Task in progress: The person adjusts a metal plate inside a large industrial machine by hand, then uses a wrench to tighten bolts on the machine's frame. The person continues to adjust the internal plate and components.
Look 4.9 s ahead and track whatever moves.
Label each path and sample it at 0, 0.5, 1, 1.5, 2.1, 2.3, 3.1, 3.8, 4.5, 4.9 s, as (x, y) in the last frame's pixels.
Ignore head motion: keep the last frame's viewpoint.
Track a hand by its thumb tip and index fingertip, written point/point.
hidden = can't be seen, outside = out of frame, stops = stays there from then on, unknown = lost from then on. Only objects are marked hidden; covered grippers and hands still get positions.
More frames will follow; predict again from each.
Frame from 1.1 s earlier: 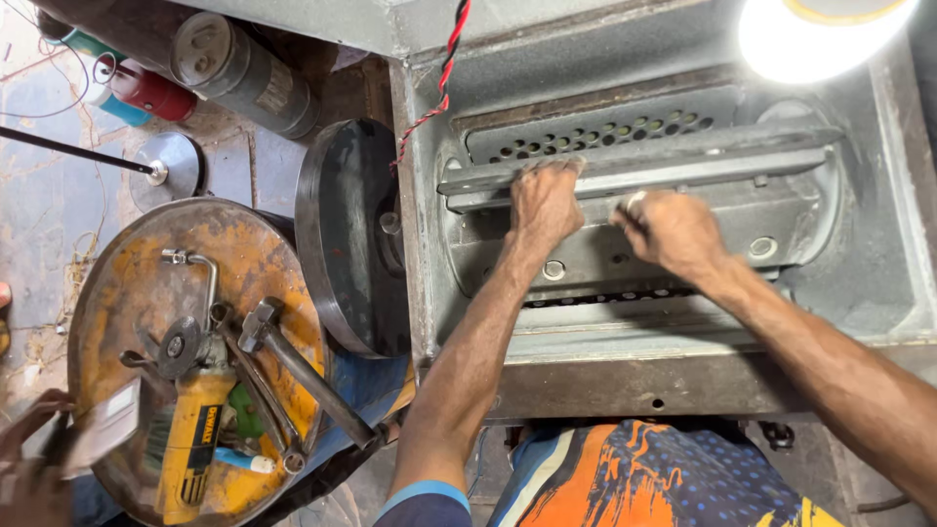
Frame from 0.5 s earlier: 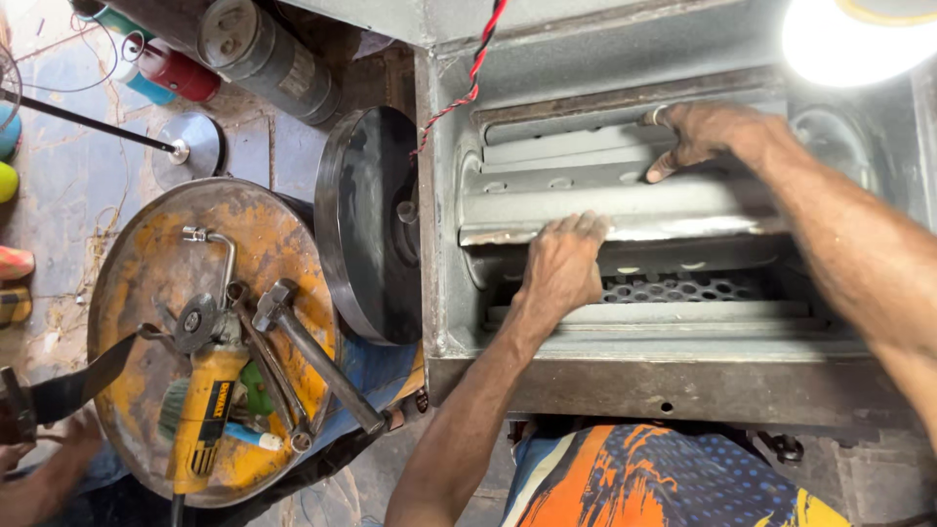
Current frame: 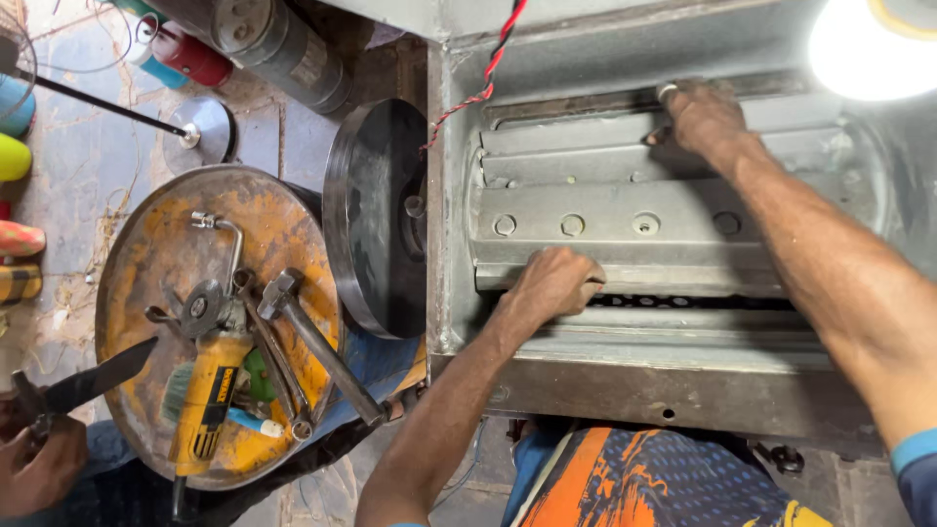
left hand: (585, 286)/(600, 280) (556, 250)/(555, 217) (548, 238)/(561, 205) (542, 238)/(559, 207) (543, 235)/(560, 207) (543, 238)/(558, 210) (546, 240)/(560, 203) (542, 234)/(554, 204) (537, 234)/(548, 209) (537, 244)/(548, 206)
right hand: (678, 118)/(664, 97) (681, 128)/(692, 129) (685, 139)/(694, 142) (694, 138)/(690, 139) (681, 150)/(689, 145) (675, 154)/(687, 147) (669, 150)/(682, 144) (665, 148)/(681, 136) (694, 141)/(696, 139) (702, 137)/(707, 137)

